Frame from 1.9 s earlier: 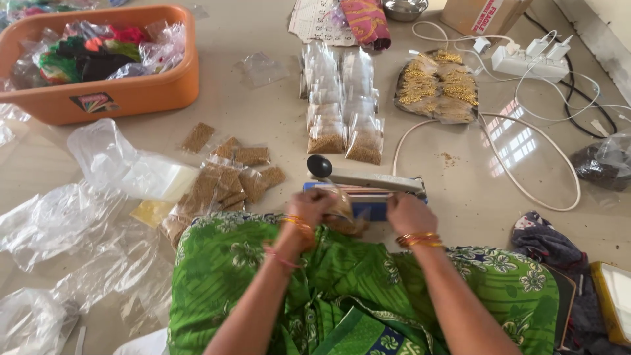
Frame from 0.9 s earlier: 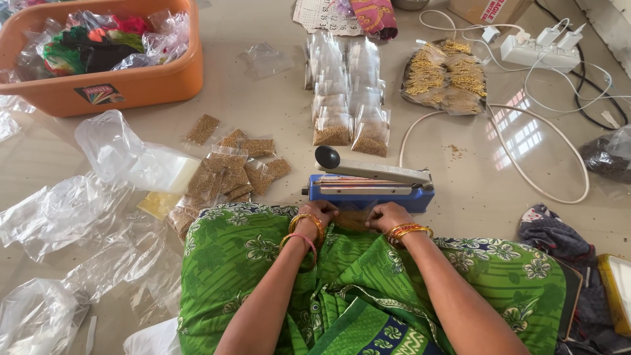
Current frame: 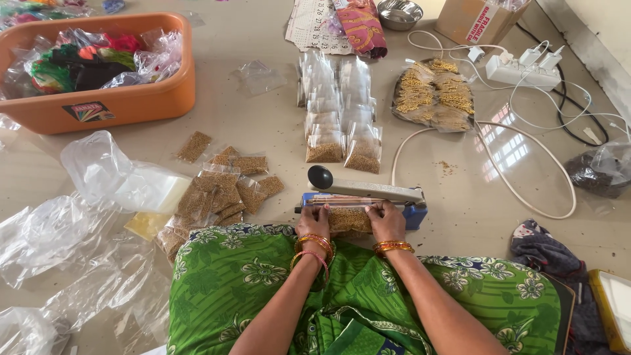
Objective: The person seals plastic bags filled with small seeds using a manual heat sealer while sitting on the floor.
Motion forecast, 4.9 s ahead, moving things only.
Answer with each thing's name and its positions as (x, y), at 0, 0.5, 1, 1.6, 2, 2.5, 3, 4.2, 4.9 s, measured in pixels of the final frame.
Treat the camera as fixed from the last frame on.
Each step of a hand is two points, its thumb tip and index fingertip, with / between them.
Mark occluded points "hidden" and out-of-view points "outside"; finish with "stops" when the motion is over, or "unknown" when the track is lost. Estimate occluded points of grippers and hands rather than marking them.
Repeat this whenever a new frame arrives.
small clear bag of seeds: (349, 218) (350, 217) (352, 210) (356, 209) (344, 228) (341, 228) (340, 227) (205, 193) (205, 193)
small clear bag of seeds: hidden hidden hidden hidden hidden hidden hidden (350, 238) (339, 227)
left hand: (327, 206)/(320, 211) (337, 210)/(340, 219) (335, 214)/(336, 218) (328, 210)/(331, 217) (340, 216)/(341, 217) (333, 216)/(340, 222) (311, 210)/(334, 223) (329, 232)/(322, 224) (323, 210)/(326, 210)
right hand: (367, 208)/(373, 210) (374, 204)/(383, 208) (269, 185)/(279, 165) (275, 184)/(297, 184) (301, 192)/(311, 167) (342, 231)/(349, 211) (345, 224)/(358, 210) (370, 240)/(373, 233) (360, 222)/(358, 222)

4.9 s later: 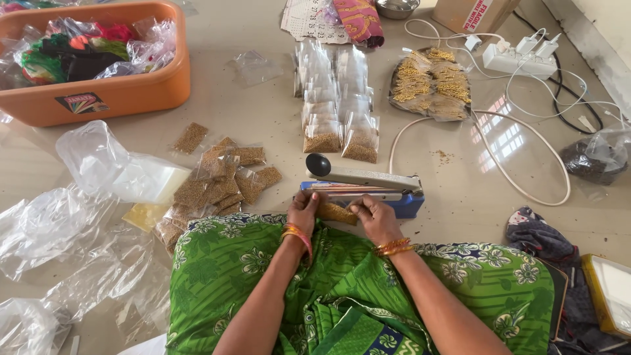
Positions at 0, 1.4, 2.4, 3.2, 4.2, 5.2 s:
small clear bag of seeds: (336, 211) (350, 209) (350, 207) (337, 207) (351, 203) (163, 145)
left hand: (320, 195)/(322, 194) (336, 202)/(339, 210) (321, 194)/(322, 192) (330, 201)/(339, 206) (335, 203)/(339, 206) (344, 250)/(331, 263)
right hand: (357, 205)/(355, 205) (373, 191)/(379, 194) (270, 174)/(291, 178) (329, 202)/(333, 179) (371, 194)/(379, 195) (357, 153)/(354, 116)

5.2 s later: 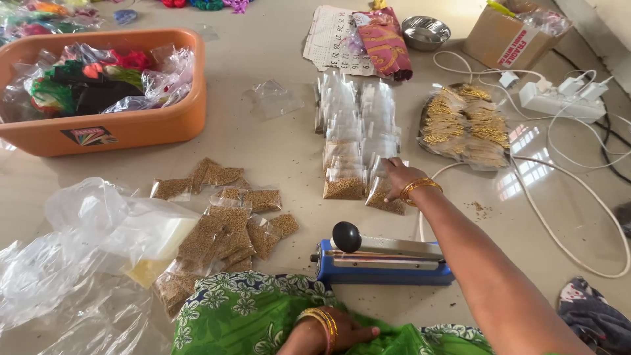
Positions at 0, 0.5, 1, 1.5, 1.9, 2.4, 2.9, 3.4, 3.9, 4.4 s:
bunch of clear seed bags: (386, 190) (386, 194) (388, 196) (395, 200) (439, 191) (377, 303) (372, 295) (377, 287) (378, 287) (375, 281)
left hand: (375, 334)/(356, 340) (375, 332)/(346, 346) (378, 329)/(351, 344) (380, 325)/(385, 298) (381, 332)/(359, 339) (367, 327)/(354, 328) (361, 299)/(350, 289) (369, 298)/(357, 280) (355, 268)/(357, 265) (349, 258)/(345, 260)
right hand: (387, 204)/(384, 160) (381, 201)/(390, 151) (384, 197)/(392, 174) (400, 193)/(404, 187) (457, 194)/(465, 189) (397, 306)/(393, 303) (389, 287)/(391, 273) (403, 299)/(406, 295) (401, 267)/(400, 268) (393, 259)/(397, 260)

